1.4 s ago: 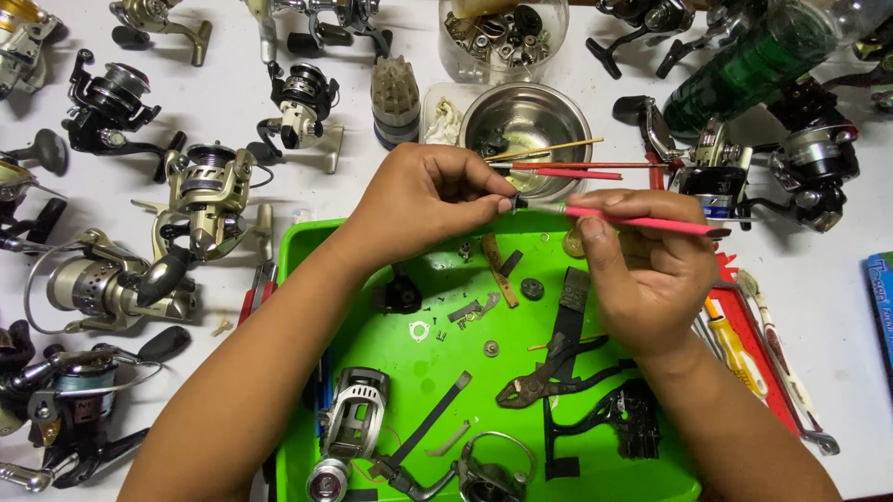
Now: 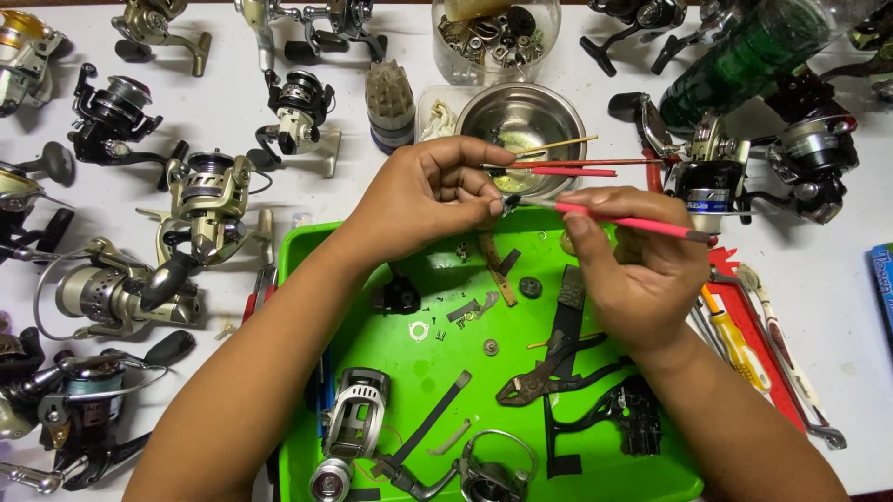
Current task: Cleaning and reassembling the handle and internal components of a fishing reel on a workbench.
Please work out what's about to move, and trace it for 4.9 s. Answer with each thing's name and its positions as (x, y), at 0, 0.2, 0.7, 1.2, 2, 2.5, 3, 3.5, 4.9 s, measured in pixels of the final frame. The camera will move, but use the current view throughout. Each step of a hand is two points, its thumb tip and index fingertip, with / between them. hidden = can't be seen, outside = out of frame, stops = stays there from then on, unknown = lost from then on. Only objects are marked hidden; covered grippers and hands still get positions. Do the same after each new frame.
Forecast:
pink-handled paintbrush: (614, 219) (620, 216) (635, 216) (576, 224) (575, 223) (634, 226) (603, 237) (610, 237) (641, 224)
small dark metal reel part: (508, 204) (505, 203) (503, 194) (511, 204) (532, 218) (495, 181) (502, 189) (503, 188) (475, 165)
left hand: (498, 207)/(513, 161) (498, 205)/(509, 159) (493, 197)/(503, 184) (504, 207)/(505, 196) (517, 223)/(531, 206) (482, 189)/(490, 170) (489, 200)/(498, 183) (487, 197)/(504, 154) (464, 177)/(483, 119)
right hand: (574, 219)/(601, 209) (582, 216)/(607, 204) (603, 215)/(633, 207) (553, 218)/(542, 204) (532, 228)/(545, 208) (600, 223)/(614, 208) (565, 233)/(575, 227) (575, 231)/(587, 229) (614, 219)/(632, 210)

